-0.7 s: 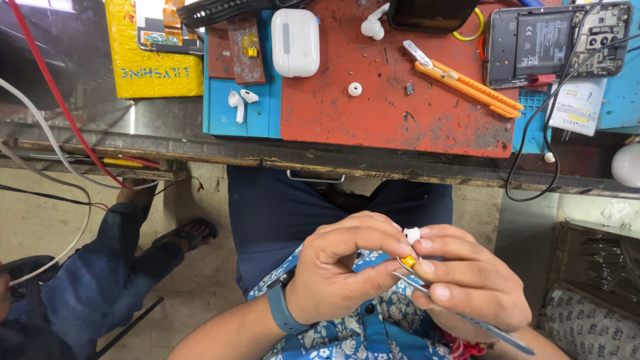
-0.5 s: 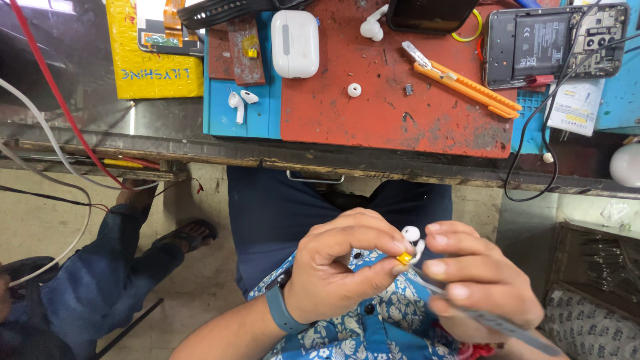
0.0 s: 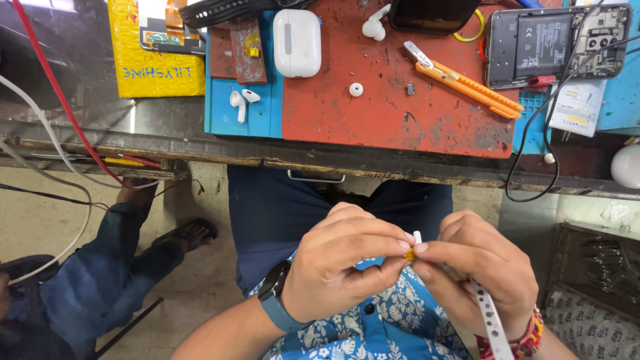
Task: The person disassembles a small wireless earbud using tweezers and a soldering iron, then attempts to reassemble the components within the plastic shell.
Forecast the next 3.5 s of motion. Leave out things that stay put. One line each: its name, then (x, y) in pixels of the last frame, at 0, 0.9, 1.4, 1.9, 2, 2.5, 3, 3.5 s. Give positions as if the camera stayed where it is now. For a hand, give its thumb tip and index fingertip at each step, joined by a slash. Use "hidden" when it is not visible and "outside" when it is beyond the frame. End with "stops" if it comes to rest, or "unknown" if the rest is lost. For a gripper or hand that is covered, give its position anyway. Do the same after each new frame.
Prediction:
opened white earbud with yellow battery: (413, 246) (415, 249) (418, 237) (415, 241) (415, 239) (404, 225) (409, 195) (417, 192)
metal tweezers with perforated handle: (485, 305) (456, 302) (452, 304) (520, 255) (504, 244) (479, 290) (457, 271) (479, 233)
left hand: (405, 259)/(404, 246) (402, 258)/(411, 240) (403, 262)/(401, 244) (395, 248)/(398, 234) (394, 247)/(398, 233) (393, 237)/(395, 220) (393, 213)/(395, 189) (391, 202)/(400, 180)
right hand: (414, 260)/(428, 244) (416, 254)/(426, 248) (411, 257)/(425, 252) (442, 234)/(448, 195) (431, 239)/(428, 196) (411, 241)/(405, 229) (413, 215)/(405, 201) (420, 206)/(419, 181)

